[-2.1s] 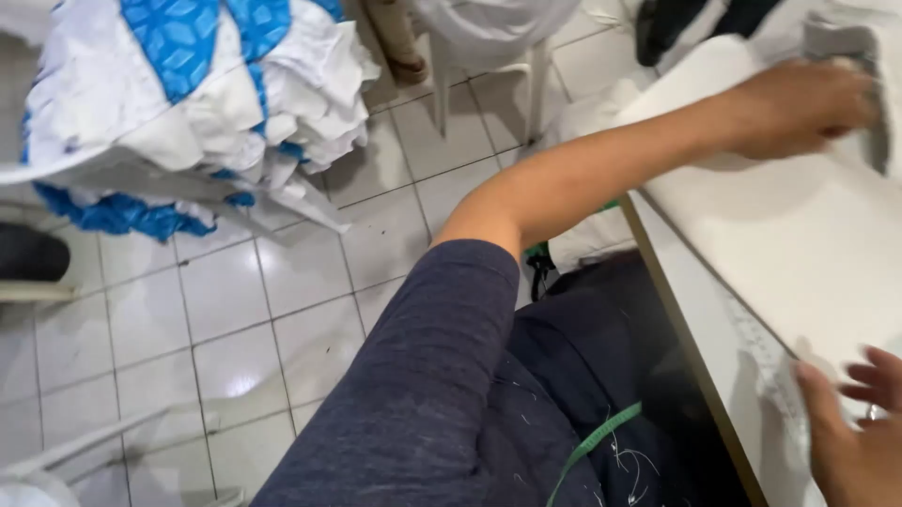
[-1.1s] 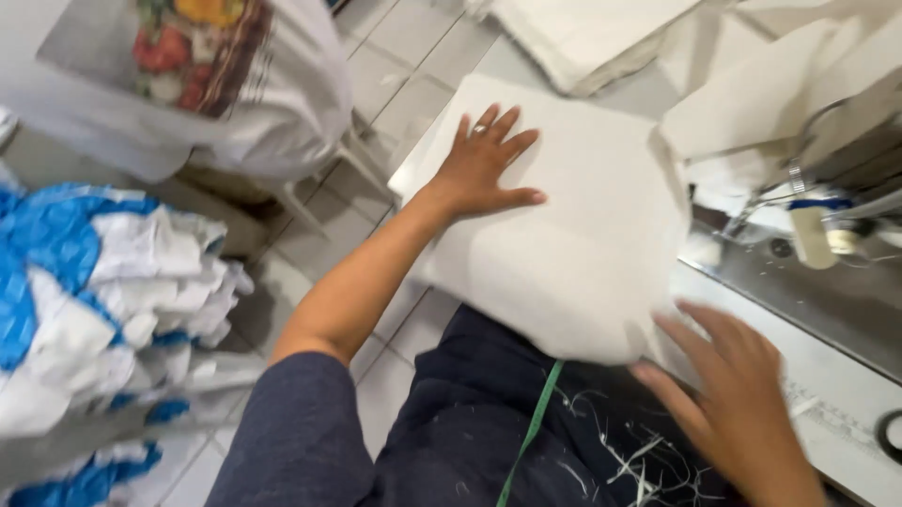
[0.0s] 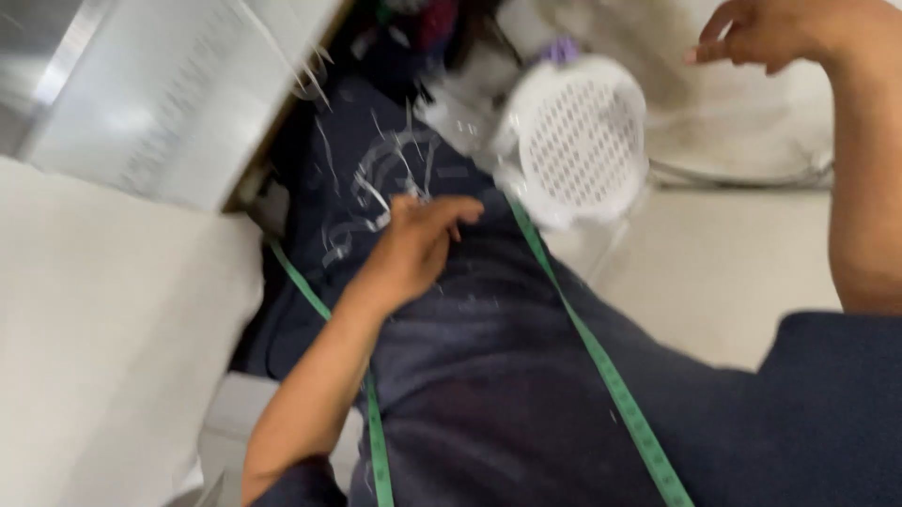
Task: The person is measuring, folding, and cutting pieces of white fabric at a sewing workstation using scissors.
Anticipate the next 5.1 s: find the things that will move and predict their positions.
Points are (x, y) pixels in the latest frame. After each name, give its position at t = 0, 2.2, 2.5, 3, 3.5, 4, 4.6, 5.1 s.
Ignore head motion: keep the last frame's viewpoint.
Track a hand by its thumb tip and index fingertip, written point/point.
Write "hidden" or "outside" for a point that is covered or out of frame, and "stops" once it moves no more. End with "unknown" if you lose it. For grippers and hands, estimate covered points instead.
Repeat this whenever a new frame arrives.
small white fabric piece: hidden hidden outside (362, 241) (210, 277) (124, 210) (110, 184) (107, 174)
left hand: (444, 221)/(481, 206) (424, 224)/(424, 201) (403, 196)/(403, 158) (329, 237)/(342, 247) (130, 347)/(90, 305) (186, 283)/(164, 272) (100, 244)/(32, 238) (88, 250)/(1, 236)
right hand: (680, 57)/(700, 46) outside outside (370, 217)/(272, 115) (238, 155)/(216, 156) (234, 175)/(229, 178) (110, 109)/(61, 52) (125, 103)/(64, 25)

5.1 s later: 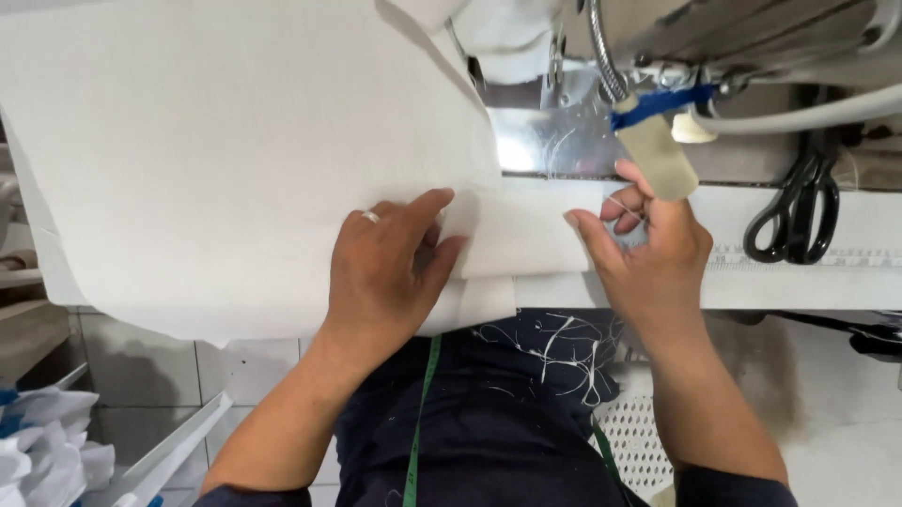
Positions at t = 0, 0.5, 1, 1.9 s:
small white fabric piece: (521, 230) (524, 230) (510, 232) (501, 258)
black tailor's scissors: (809, 169) (809, 169) (809, 169) (714, 312)
left hand: (451, 238)/(444, 193) (454, 228)/(452, 195) (534, 344)/(549, 276) (516, 359)/(513, 319)
right hand: (572, 207)/(618, 164) (586, 208)/(588, 199) (715, 218)/(727, 188) (787, 389)/(768, 372)

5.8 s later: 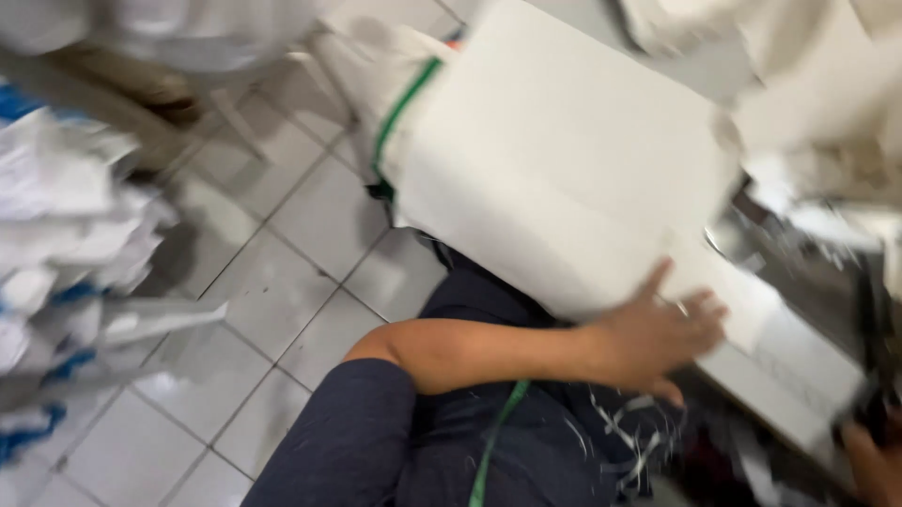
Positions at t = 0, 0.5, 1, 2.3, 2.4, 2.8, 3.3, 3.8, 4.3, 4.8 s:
small white fabric piece: (719, 289) (707, 293) (711, 290) (717, 289) (718, 289) (745, 296) (790, 318) (660, 238) stops
black tailor's scissors: (871, 352) (728, 473) (718, 423) (719, 413) (714, 412) (798, 437) outside stops
left hand: (681, 406)/(724, 332) (685, 412)/(740, 337) (689, 411)/(747, 337) (683, 406)/(752, 337) (685, 406)/(752, 337) (700, 299)/(680, 255) (682, 283)/(704, 285) (625, 190)/(611, 192) (627, 194)/(604, 194) (621, 200)/(677, 182)
right hand: (848, 430)/(852, 415) outside (684, 468)/(648, 471) (684, 450)/(642, 454) (681, 452)/(639, 452) (750, 477)/(760, 484) (838, 407)/(889, 368) (664, 300)/(683, 292) (661, 310)/(673, 300) (655, 313)/(671, 304)

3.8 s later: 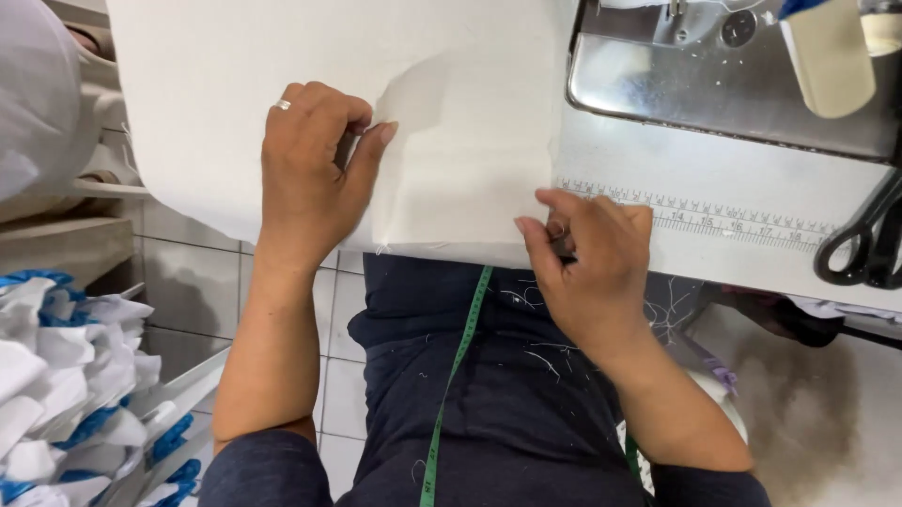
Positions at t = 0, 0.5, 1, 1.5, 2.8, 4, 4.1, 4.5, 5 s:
large white fabric panel: (324, 70) (324, 70) (324, 70) (350, 97) (434, 84) (442, 63) (436, 57) (433, 70) (428, 75)
small white fabric piece: (465, 155) (468, 155) (469, 152) (518, 163) (525, 181) (566, 99) (560, 91) (564, 97) (579, 108)
left hand: (384, 118)/(366, 134) (394, 119)/(368, 135) (397, 129)/(430, 73) (573, 182)/(579, 75) (619, 130)/(648, 16) (605, 253)/(629, 190) (605, 255)/(629, 192) (605, 261)/(623, 199) (591, 250)/(613, 193)
right hand: (523, 219)/(539, 201) (528, 231)/(536, 212) (526, 235)/(536, 217) (592, 232)/(594, 214) (654, 142)/(676, 70) (626, 219)/(671, 161) (625, 219)/(671, 158) (613, 225)/(653, 177) (607, 240)/(644, 196)

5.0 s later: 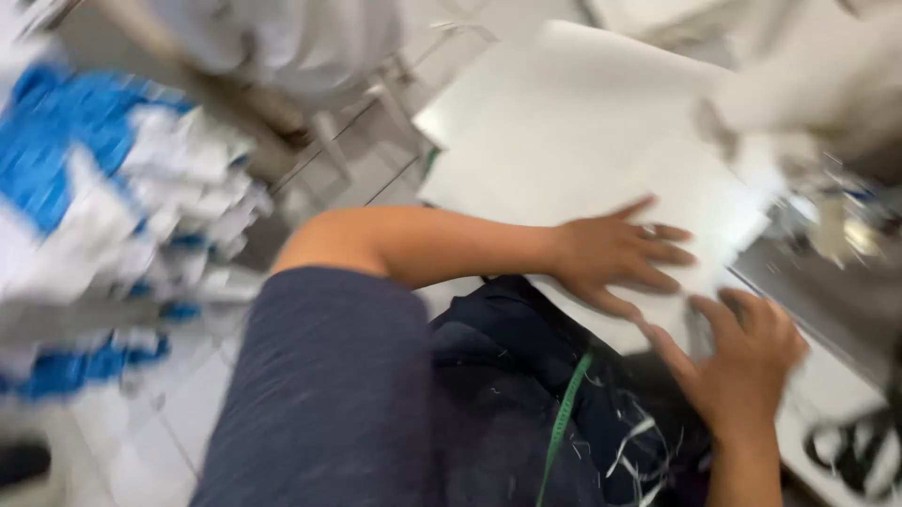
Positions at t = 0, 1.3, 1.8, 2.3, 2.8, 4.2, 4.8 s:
large white fabric panel: (592, 169) (602, 146) (620, 144) (637, 116) (626, 91) (763, 117) (763, 117)
small white fabric piece: (676, 225) (685, 202) (690, 198) (707, 173) (695, 160) hidden hidden
large white fabric panel: hidden hidden hidden hidden hidden outside (593, 55)
left hand: (637, 317)/(671, 289) (651, 318)/(686, 274) (669, 303)/(702, 265) (705, 243)/(755, 204) (792, 118)/(767, 70) outside (534, 228)/(576, 146)
right hand: (648, 326)/(690, 306) (713, 303)/(727, 303) (708, 307)/(710, 278) (778, 251)/(778, 221) (723, 303)/(745, 293) (712, 303)/(739, 289) (628, 191)/(635, 179)

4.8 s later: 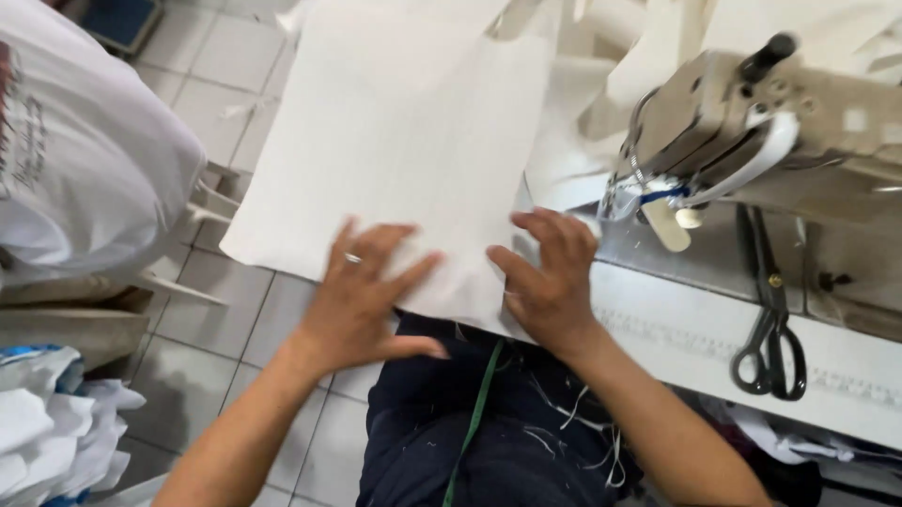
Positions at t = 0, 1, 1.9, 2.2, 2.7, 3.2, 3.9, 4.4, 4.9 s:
black tailor's scissors: (769, 303) (769, 303) (769, 303) (769, 303) (769, 303) (769, 303) (802, 372) (547, 291) (540, 277)
large white fabric panel: (402, 162) (390, 242) (390, 247) (398, 247) (364, 241) (370, 235) (358, 248) (349, 260) (344, 256)
left hand: (434, 340)/(431, 253) (300, 220)/(293, 216) (285, 211)/(281, 214) (284, 217)/(270, 195) (251, 208)/(248, 204) (486, 277)/(483, 243) (494, 285)/(490, 201) (493, 290)/(486, 203) (490, 287)/(479, 203)
right hand: (498, 263)/(498, 252) (525, 213)/(536, 188) (523, 206)/(520, 175) (521, 209)/(521, 177) (475, 223)/(501, 180) (499, 224)/(517, 179) (790, 424)/(790, 425) (547, 348)/(568, 364) (530, 326)/(551, 344)

